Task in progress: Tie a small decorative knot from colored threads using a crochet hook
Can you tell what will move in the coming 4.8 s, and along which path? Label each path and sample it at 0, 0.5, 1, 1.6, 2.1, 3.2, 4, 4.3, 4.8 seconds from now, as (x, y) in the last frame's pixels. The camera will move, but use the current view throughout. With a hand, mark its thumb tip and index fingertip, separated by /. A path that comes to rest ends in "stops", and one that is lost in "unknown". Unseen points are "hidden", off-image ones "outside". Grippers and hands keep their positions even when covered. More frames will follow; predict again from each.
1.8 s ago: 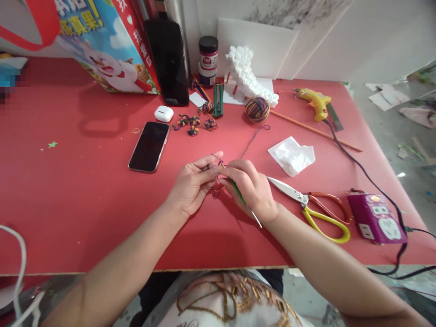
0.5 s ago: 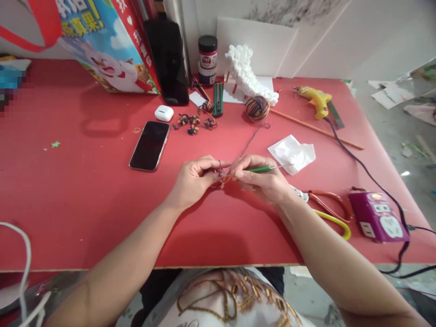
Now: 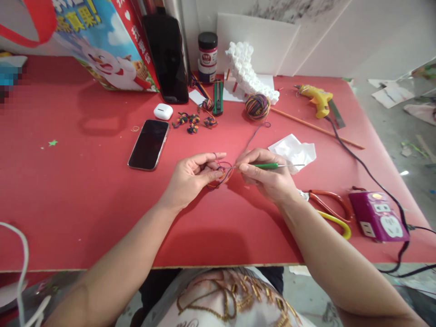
green-handled crochet hook: (266, 166) (254, 183) (264, 170) (269, 165) (259, 167) (260, 172) (264, 171) (270, 175) (256, 184)
left hand: (228, 174)/(226, 155) (230, 173)/(225, 154) (229, 176)/(228, 162) (227, 175)/(230, 159) (229, 170)/(228, 153) (231, 171)/(225, 155) (234, 168)/(232, 163) (233, 165)/(235, 164) (231, 166)/(230, 158)
right hand: (239, 167)/(244, 170) (230, 177)/(227, 180) (234, 172)/(238, 175) (241, 169)/(242, 170) (237, 163)/(240, 167) (233, 167)/(227, 162) (242, 164)/(227, 170) (244, 174)/(230, 171) (233, 179)/(219, 170)

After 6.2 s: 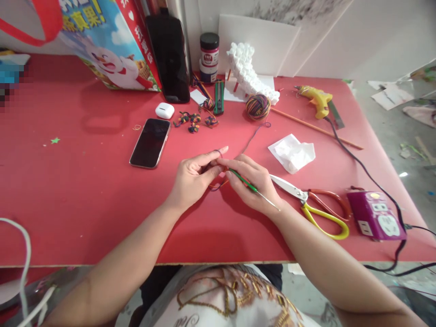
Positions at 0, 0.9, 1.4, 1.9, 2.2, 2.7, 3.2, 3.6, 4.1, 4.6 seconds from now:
green-handled crochet hook: (244, 181) (239, 184) (244, 180) (240, 182) (242, 178) (243, 174) stops
left hand: (231, 168)/(229, 149) (224, 161)/(227, 152) (224, 165)/(224, 149) (221, 165)/(225, 152) (221, 161)/(222, 148) (226, 162)/(223, 143) (221, 161)/(221, 142) (218, 154)/(215, 134) (226, 160)/(219, 134) (219, 160)/(220, 139)
right hand: (229, 174)/(214, 162) (226, 174)/(215, 164) (226, 171)/(219, 161) (225, 174)/(214, 164) (226, 170)/(217, 161) (228, 170)/(221, 164) (230, 170)/(221, 164) (230, 168)/(223, 162) (231, 169)/(223, 161) (227, 170)/(220, 161)

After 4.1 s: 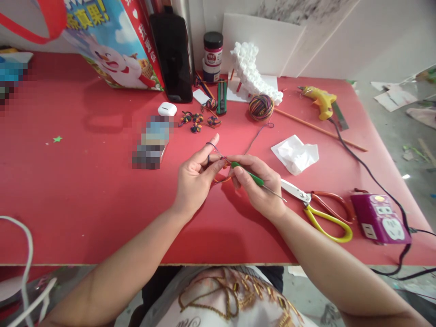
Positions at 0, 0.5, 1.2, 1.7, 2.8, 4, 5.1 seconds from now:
green-handled crochet hook: (248, 174) (245, 174) (248, 174) (239, 179) (251, 172) (245, 177) (260, 175)
left hand: (230, 161)/(223, 134) (223, 161)/(223, 140) (224, 160)/(212, 130) (225, 162)/(208, 133) stops

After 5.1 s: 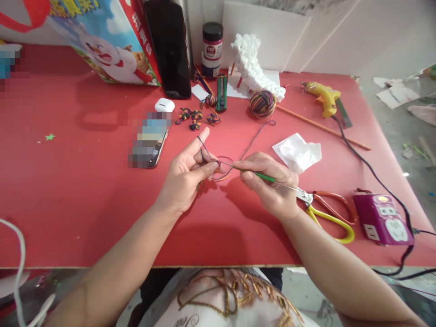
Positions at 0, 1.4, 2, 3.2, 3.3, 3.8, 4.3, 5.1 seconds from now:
green-handled crochet hook: (262, 176) (237, 184) (238, 185) (262, 180) (262, 180) (264, 180) (274, 173) (259, 169)
multicolored thread with knot: (219, 163) (222, 165) (222, 164) (216, 162) (216, 162) (213, 160) (214, 171) (218, 174)
left hand: (224, 162)/(207, 129) (234, 164)/(211, 131) (233, 164)/(212, 127) (223, 162)/(206, 128) (221, 160)/(207, 126) (218, 159)/(210, 122) (219, 171)/(224, 140) (222, 174)/(229, 141)
right hand: (239, 175)/(231, 166) (227, 181)/(221, 164) (229, 180)/(221, 162) (243, 177)/(232, 167) (242, 176)/(231, 167) (243, 175)/(233, 165) (252, 174)/(245, 170) (256, 167)/(250, 167)

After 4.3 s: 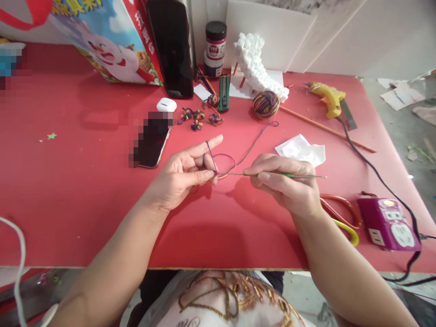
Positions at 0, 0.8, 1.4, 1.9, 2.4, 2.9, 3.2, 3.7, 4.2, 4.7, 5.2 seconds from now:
green-handled crochet hook: (278, 175) (263, 171) (282, 177) (273, 170) (260, 170) (255, 163) (256, 167) (262, 172) (256, 188) (235, 196) (246, 193)
multicolored thread with knot: (216, 173) (220, 175) (218, 169) (218, 170) (222, 172) (226, 165) (226, 172) (226, 174) (220, 168) (217, 166) (216, 165)
left hand: (221, 173)/(227, 140) (224, 175)/(232, 142) (223, 167)/(224, 135) (223, 170)/(224, 136) (229, 171)/(229, 136) (230, 168)/(226, 131) (232, 174)/(228, 136) (228, 176)/(227, 145) (229, 169)/(220, 145) (222, 167)/(217, 146) (222, 168)/(220, 140)
right hand: (255, 175)/(247, 172) (259, 169)/(253, 169) (254, 174)/(245, 171) (259, 171)/(253, 168) (256, 168)/(249, 168) (254, 155)/(245, 158) (255, 159)/(247, 165) (251, 168)/(244, 172) (239, 182)/(227, 176) (225, 183)/(214, 168) (233, 185)/(221, 175)

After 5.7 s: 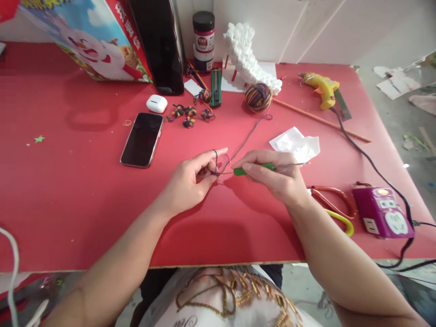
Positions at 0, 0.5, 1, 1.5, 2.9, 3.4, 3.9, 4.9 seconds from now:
green-handled crochet hook: (255, 169) (250, 165) (243, 161) (240, 173) (259, 165) (245, 162) (257, 167) (243, 184)
multicolored thread with knot: (217, 174) (218, 168) (213, 155) (215, 158) (216, 177) (220, 165) (222, 178) (212, 162)
left hand: (220, 176)/(229, 152) (226, 174)/(228, 144) (221, 159)/(215, 135) (223, 160)/(218, 139) (215, 181)/(231, 161) (228, 171)/(229, 147) (228, 184)/(236, 169) (220, 164)/(219, 145)
right hand: (243, 165)/(235, 172) (246, 158)/(236, 160) (243, 154)/(231, 152) (231, 174)/(221, 158) (256, 157)/(246, 163) (245, 154)/(233, 157) (246, 162)/(241, 169) (227, 182)/(213, 166)

